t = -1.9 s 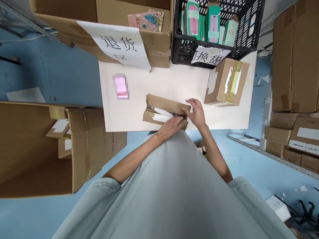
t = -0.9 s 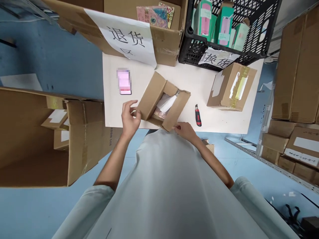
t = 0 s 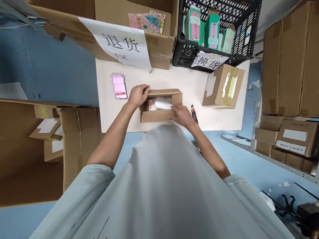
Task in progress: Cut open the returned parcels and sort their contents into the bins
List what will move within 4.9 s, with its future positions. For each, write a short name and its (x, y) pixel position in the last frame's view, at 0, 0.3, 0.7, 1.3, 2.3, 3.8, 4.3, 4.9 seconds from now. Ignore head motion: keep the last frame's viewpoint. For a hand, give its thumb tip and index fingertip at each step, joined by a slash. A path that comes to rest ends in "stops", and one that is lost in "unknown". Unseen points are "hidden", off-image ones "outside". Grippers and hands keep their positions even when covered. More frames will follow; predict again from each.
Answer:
opened small cardboard box: (161, 106) (161, 107) (160, 112) (163, 108) (162, 100) stops
left hand: (150, 89)/(150, 89) (150, 88)/(151, 92) (156, 95)/(156, 93) (149, 92)/(150, 92) (146, 118)/(148, 119) (165, 109)/(167, 109) (157, 114)/(159, 106) (154, 107)/(150, 95)
right hand: (170, 116)/(170, 109) (171, 117)/(171, 112) (173, 123)/(172, 124) (180, 127)/(176, 130) (183, 115)/(180, 117) (177, 114)/(174, 111) (171, 106)/(168, 105) (165, 105)/(164, 107)

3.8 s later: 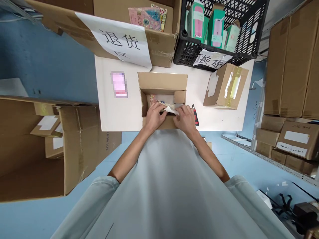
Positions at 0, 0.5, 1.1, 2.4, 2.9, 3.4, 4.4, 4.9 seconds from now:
illustrated paperback book: (157, 100) (157, 100) (157, 100) (157, 100) (151, 105) (151, 106) (175, 103) (177, 99)
translucent white wrapping sleeve: (169, 108) (165, 104) (158, 103) (162, 109) (161, 109) (164, 110) (199, 102) (198, 99)
left hand: (166, 109)/(168, 110) (158, 114)/(160, 106) (154, 108)/(150, 95) (159, 115)/(163, 113) (161, 113)/(162, 114) (167, 107)/(167, 108) (170, 101)/(162, 100) (167, 101)/(157, 98)
right hand: (178, 115)/(174, 111) (172, 107)/(169, 105) (166, 106)/(164, 107) (158, 104)/(161, 101) (169, 102)/(166, 104) (166, 110)/(168, 111) (198, 103)/(196, 103) (202, 99)/(199, 99)

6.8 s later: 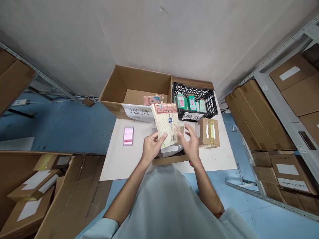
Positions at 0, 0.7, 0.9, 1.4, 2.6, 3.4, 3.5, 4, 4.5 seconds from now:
illustrated paperback book: (167, 125) (176, 130) (176, 131) (171, 127) (172, 132) (171, 135) (171, 135) (169, 140) (170, 131)
left hand: (169, 134)/(168, 132) (165, 136)/(166, 131) (168, 138)/(168, 135) (170, 134)/(170, 131) (168, 138)/(165, 129) (162, 139)/(161, 132) (163, 140)/(161, 132) (157, 135)/(158, 141) (161, 137)/(153, 139)
right hand: (178, 132)/(181, 123) (188, 131)/(184, 126) (187, 132)/(182, 127) (179, 131)/(180, 121) (182, 130)/(182, 123) (184, 135)/(177, 130) (184, 134)/(177, 130) (183, 137)/(179, 136) (184, 134)/(185, 126)

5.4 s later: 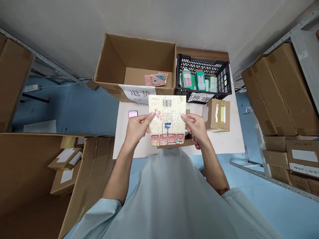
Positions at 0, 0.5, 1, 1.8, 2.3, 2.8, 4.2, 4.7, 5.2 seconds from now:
opened small cardboard box: (175, 145) (175, 145) (175, 145) (175, 145) (175, 145) (175, 145) (191, 145) (209, 187) outside
illustrated paperback book: (167, 120) (170, 111) (183, 118) (143, 127) (163, 115) (155, 79) stops
left hand: (156, 112)/(150, 128) (167, 120)/(168, 116) (179, 129)/(182, 119) (155, 135)/(159, 134) (149, 111)/(149, 109) (140, 101)/(140, 97) (174, 137)/(175, 135) (205, 172)/(204, 168) (244, 237)/(241, 230)
right hand: (181, 114)/(182, 122) (177, 120)/(181, 117) (181, 122)/(182, 119) (147, 144)/(139, 141) (169, 117)/(169, 111) (185, 105)/(184, 102) (214, 158)/(211, 150) (227, 222)/(224, 209) outside

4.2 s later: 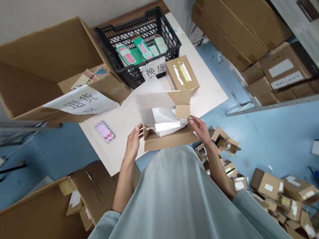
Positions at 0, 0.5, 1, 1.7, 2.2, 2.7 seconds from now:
opened small cardboard box: (166, 122) (205, 146) (243, 176) (235, 164) (235, 164) hidden
left hand: (138, 125)/(144, 123) (191, 138)/(191, 135) (249, 168)/(246, 163) (217, 140)/(210, 137) (175, 123)/(173, 122) (153, 117)/(155, 118)
right hand: (191, 120)/(189, 116) (228, 166)/(225, 157) (282, 218)/(272, 210) (238, 140)/(230, 137) (191, 103)/(193, 100) unknown

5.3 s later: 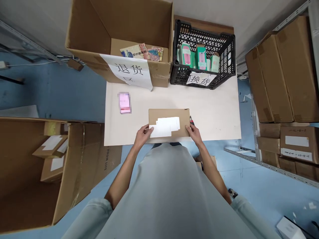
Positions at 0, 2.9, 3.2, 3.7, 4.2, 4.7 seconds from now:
cardboard parcel with yellow tape: (169, 123) (168, 121) (168, 121) (170, 124) (171, 124) (183, 122)
left hand: (153, 127)/(152, 124) (148, 131)/(149, 128) (152, 136)/(151, 133) (152, 125)/(151, 123) (155, 127)/(154, 125) (184, 133)/(184, 125)
right hand: (185, 125)/(185, 124) (187, 126)/(184, 128) (183, 132)/(182, 130) (187, 121)/(187, 120) (189, 124)/(189, 124) (203, 123)/(201, 123)

